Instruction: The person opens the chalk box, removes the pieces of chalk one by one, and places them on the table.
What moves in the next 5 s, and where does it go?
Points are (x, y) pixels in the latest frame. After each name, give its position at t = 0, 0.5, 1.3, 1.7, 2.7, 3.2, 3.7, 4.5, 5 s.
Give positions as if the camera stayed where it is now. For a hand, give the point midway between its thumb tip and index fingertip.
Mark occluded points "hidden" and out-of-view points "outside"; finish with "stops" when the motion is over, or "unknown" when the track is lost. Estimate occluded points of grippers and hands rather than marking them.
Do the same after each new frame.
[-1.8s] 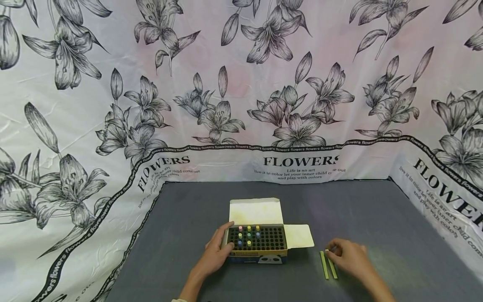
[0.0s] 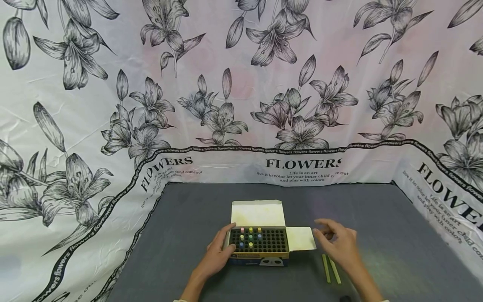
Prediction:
blue chalk stick: (260, 237) (260, 237) (260, 237) (260, 237) (260, 238) (260, 236) (259, 235) (263, 231) (275, 229)
right hand: (316, 226) (298, 227) (278, 226) (269, 231) (263, 238) (264, 237) (263, 234) (267, 225) (279, 220)

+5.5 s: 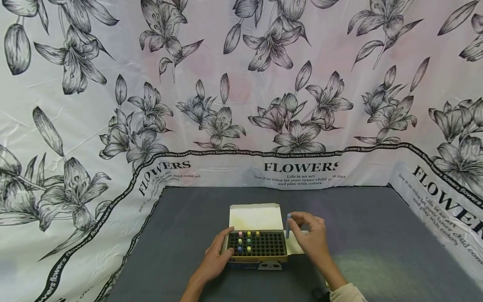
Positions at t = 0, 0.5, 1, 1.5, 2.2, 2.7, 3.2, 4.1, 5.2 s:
blue chalk stick: (288, 226) (309, 225) (326, 232) (336, 247) (338, 269) stops
right hand: (292, 217) (315, 216) (330, 223) (338, 236) (337, 254) (337, 258) (337, 251) (311, 224) (269, 229)

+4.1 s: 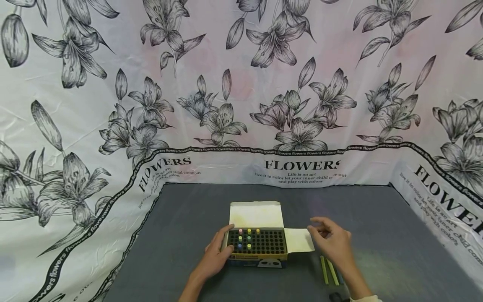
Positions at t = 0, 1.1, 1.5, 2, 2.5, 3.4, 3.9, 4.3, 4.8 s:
right hand: (312, 223) (270, 227) (262, 230) (262, 232) (262, 232) (261, 229) (261, 228) (261, 226) (267, 221)

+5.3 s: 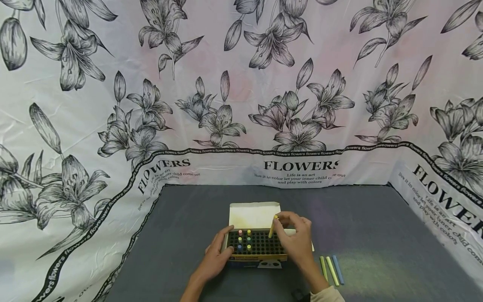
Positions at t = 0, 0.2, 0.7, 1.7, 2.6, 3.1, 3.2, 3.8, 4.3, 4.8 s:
yellow chalk stick: (272, 226) (279, 228) (295, 233) (337, 245) (346, 270) stops
right hand: (278, 218) (284, 220) (300, 222) (337, 233) (343, 255) (343, 257) (343, 257) (335, 231) (306, 225) (281, 228)

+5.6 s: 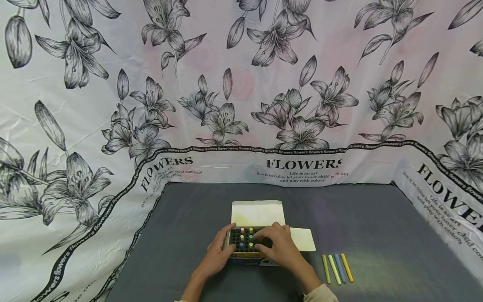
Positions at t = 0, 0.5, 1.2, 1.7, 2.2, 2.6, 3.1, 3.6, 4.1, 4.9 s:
pale green chalk stick: (251, 245) (251, 245) (251, 245) (251, 244) (252, 244) (251, 243) (256, 235) (273, 229) (288, 228) (309, 229)
right hand: (258, 241) (253, 245) (254, 245) (253, 243) (253, 243) (254, 239) (260, 226) (278, 217) (291, 216) (313, 218)

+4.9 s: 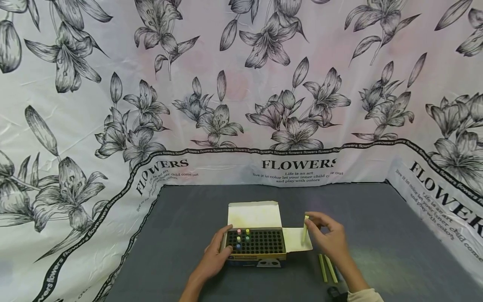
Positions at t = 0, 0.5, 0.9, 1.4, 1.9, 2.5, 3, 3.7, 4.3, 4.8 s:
pale green chalk stick: (305, 229) (323, 233) (335, 240) (346, 253) (351, 265) (351, 267) (350, 267) (350, 270) (350, 270) hidden
right hand: (308, 218) (326, 222) (337, 227) (344, 239) (345, 252) (344, 254) (345, 251) (335, 229) (322, 224) (307, 223)

